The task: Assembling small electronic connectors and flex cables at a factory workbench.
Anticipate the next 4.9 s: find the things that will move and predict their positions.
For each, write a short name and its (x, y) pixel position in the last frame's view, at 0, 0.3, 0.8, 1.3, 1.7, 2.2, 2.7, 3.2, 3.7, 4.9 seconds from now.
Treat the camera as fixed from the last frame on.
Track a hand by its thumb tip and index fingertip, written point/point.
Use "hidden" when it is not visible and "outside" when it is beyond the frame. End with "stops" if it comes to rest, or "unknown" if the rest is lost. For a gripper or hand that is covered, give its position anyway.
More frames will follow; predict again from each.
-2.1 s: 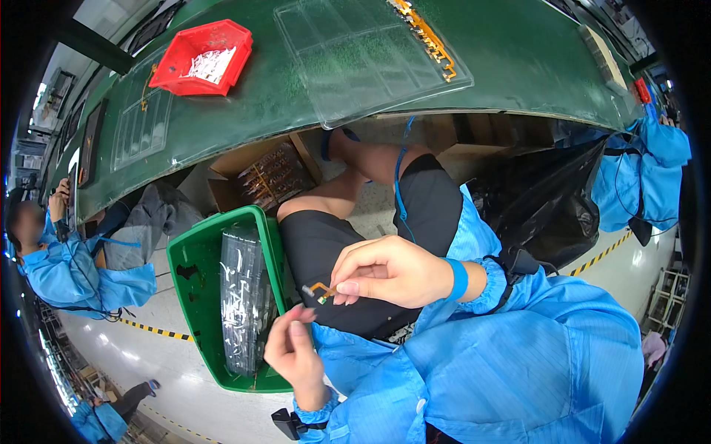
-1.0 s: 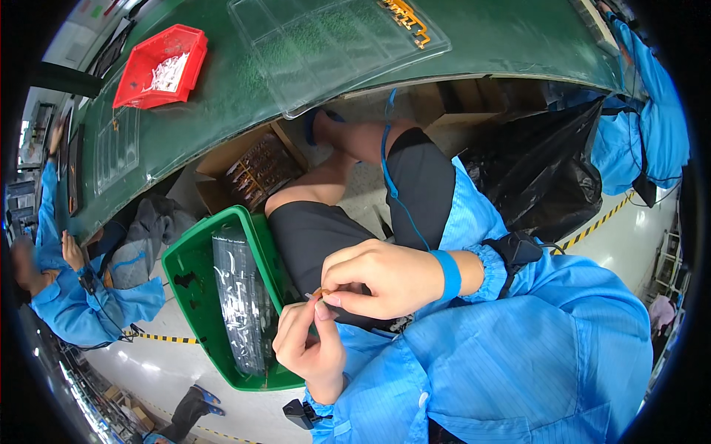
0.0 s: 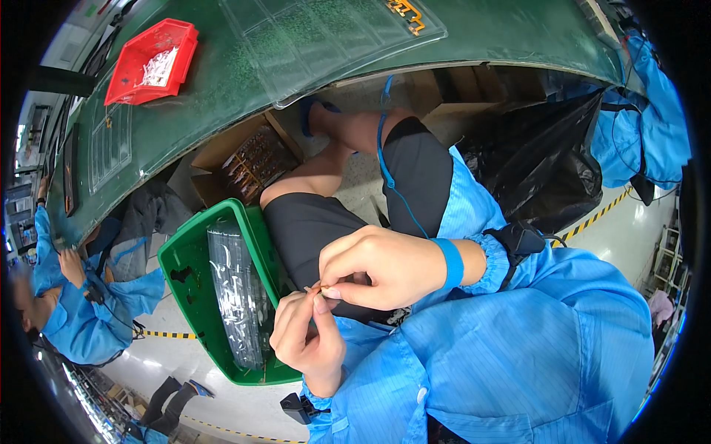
orange flex cable: (317, 289) (316, 286) (301, 284) (302, 280) (305, 283) (309, 268) (287, 242) (304, 253) (128, 230) (126, 132)
left hand: (314, 293)/(319, 288) (317, 294)/(319, 284) (301, 294)/(291, 288) (302, 289)/(297, 280) (304, 290)/(300, 282) (247, 308)/(245, 302) (255, 356)/(259, 362) (272, 292)/(291, 267) (134, 241)/(138, 232) (100, 133)/(102, 133)
right hand: (333, 296)/(334, 293) (333, 294)/(337, 290) (324, 289)/(314, 285) (332, 294)/(316, 284) (331, 290)/(323, 287) (327, 276)/(319, 282) (297, 264)/(287, 267) (310, 276)/(294, 268) (282, 272)/(258, 252) (343, 228)/(332, 227)

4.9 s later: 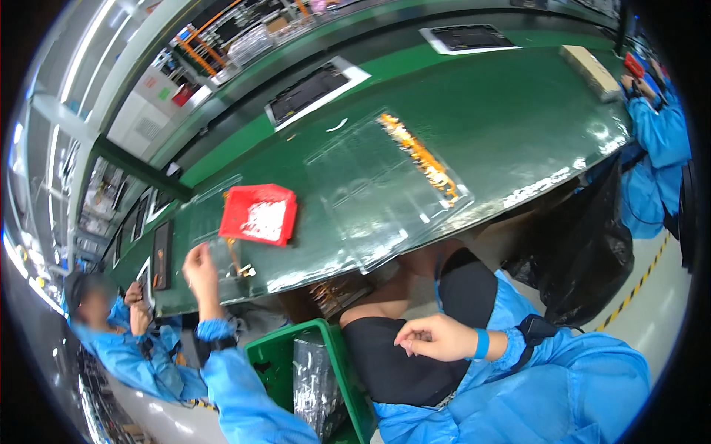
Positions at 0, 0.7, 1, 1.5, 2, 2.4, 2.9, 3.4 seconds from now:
orange flex cable: hidden hidden hidden hidden (411, 155) (381, 175) (402, 353) (400, 361)
left hand: (204, 246)/(204, 245) (397, 209)/(395, 199) (429, 186)/(420, 179) (430, 183)/(422, 186) (410, 157)/(411, 161) (376, 207)/(374, 198) (416, 377)/(411, 376) (391, 384)/(384, 374)
right hand: (406, 346)/(399, 345) (443, 204)/(444, 176) (441, 208)/(452, 160) (440, 209)/(449, 172) (439, 206)/(444, 178) (456, 196)/(457, 177) (414, 345)/(397, 355) (408, 370)/(403, 368)

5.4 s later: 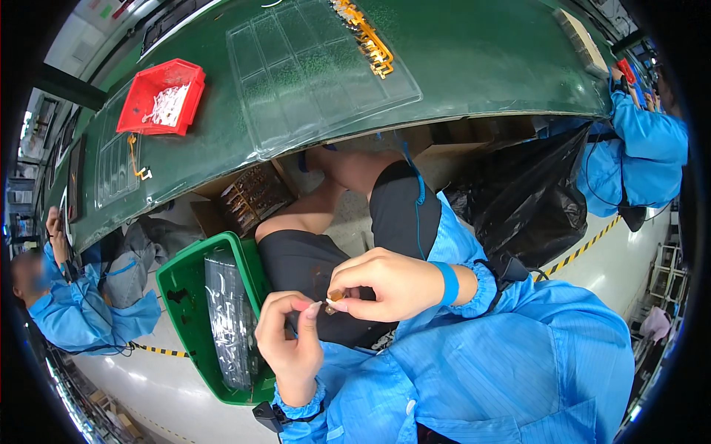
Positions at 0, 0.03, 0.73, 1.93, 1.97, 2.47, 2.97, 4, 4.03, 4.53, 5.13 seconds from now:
orange flex cable: (332, 296) (332, 297) (304, 328) (326, 332) (327, 332) (333, 336) (314, 312) (336, 337) (338, 337) (358, 364) (328, 327)
left hand: (314, 303)/(308, 306) (309, 303)/(304, 306) (236, 363)/(233, 355) (321, 330)/(317, 326) (322, 331)/(318, 326) (320, 335)/(322, 329) (276, 347)/(276, 350) (321, 354)/(333, 354) (321, 353)/(333, 356) (352, 359)/(349, 363) (321, 336)/(315, 331)
right hand: (343, 308)/(339, 302) (343, 309)/(339, 303) (306, 327)/(308, 327) (331, 326)/(338, 328) (332, 326)/(338, 329) (332, 326)/(339, 335) (319, 305)/(318, 316) (337, 328)/(329, 331) (340, 329)/(331, 329) (365, 370)/(366, 362) (350, 336)/(344, 330)

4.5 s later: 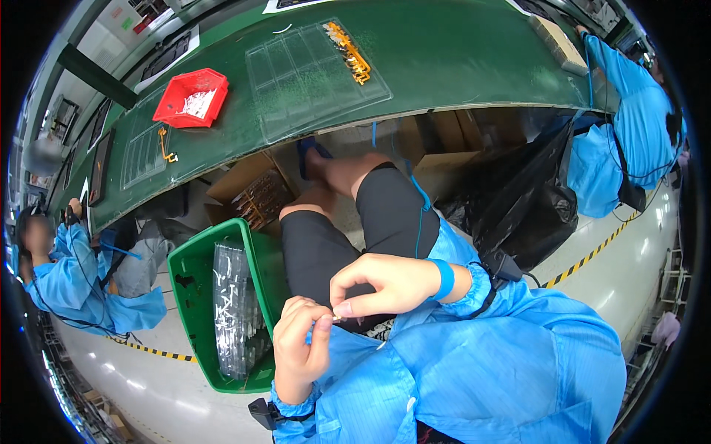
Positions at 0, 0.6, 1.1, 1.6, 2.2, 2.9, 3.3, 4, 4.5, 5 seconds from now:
orange flex cable: (337, 317) (311, 279) (307, 278) (305, 262) (299, 261) (315, 273) (326, 282) (312, 266) (309, 263) (292, 247)
left hand: (332, 314)/(330, 319) (305, 290)/(299, 281) (296, 280)/(299, 275) (205, 355)/(202, 354) (213, 340)/(213, 349) (296, 283)/(305, 295) (320, 281)/(319, 285) (315, 271)/(308, 261) (258, 278)/(262, 277) (235, 365)/(228, 365)
right hand: (341, 318)/(345, 318) (330, 287)/(325, 283) (321, 285)/(313, 280) (317, 263)/(313, 267) (316, 259)/(312, 266) (335, 229)/(326, 218) (327, 269)/(332, 273) (322, 264)/(318, 263) (326, 261)/(323, 263) (309, 244)/(306, 253)

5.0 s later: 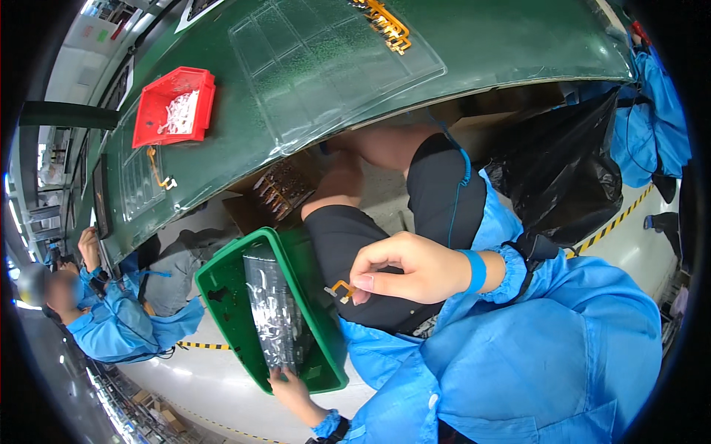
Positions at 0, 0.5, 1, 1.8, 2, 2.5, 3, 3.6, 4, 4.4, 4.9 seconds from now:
orange flex cable: (341, 290) (345, 313) (347, 308) (354, 305) (354, 299) (343, 295) (351, 298) (359, 309) (363, 295) (343, 257) (347, 257)
left hand: (283, 370)/(276, 370) (344, 324)/(342, 311) (350, 316)/(346, 309) (349, 311)/(350, 302) (346, 307)/(348, 299) (345, 303)/(340, 297) (352, 306)/(351, 305) (361, 323)/(361, 321) (334, 323)/(339, 322) (275, 372)/(272, 377) (267, 347)/(274, 350)
right hand: (362, 286)/(358, 292) (362, 309)/(362, 310) (363, 316)/(364, 309) (370, 310)/(367, 306) (369, 305)/(366, 303) (366, 304)/(356, 295) (381, 308)/(371, 300) (377, 313)/(375, 311) (380, 300)/(376, 305) (360, 266)/(353, 272) (359, 264)/(351, 263)

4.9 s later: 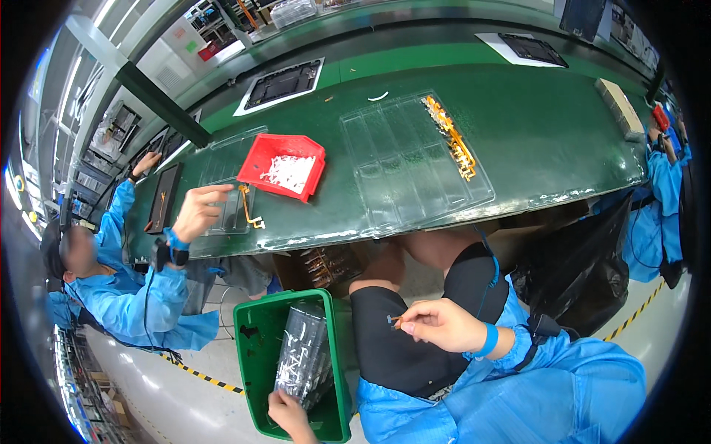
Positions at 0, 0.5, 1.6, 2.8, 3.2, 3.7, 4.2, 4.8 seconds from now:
orange flex cable: (397, 322) (363, 322) (214, 200) hidden hidden hidden (241, 203) (241, 203)
orange flex cable: hidden hidden hidden hidden (445, 159) (407, 100) (401, 317) (389, 344)
left hand: (282, 389)/(286, 395) (344, 329)/(352, 320) (213, 194)/(217, 194) (458, 174)/(453, 165) (448, 162)/(440, 160) (381, 95)/(386, 100) (364, 316)/(377, 336) (324, 367)/(313, 350)
right hand: (405, 328)/(397, 327) (391, 329)/(384, 324) (351, 316)/(349, 318) (472, 183)/(471, 169) (472, 185)/(473, 170) (473, 184)/(473, 171) (452, 304)/(422, 324) (401, 340)/(392, 347)

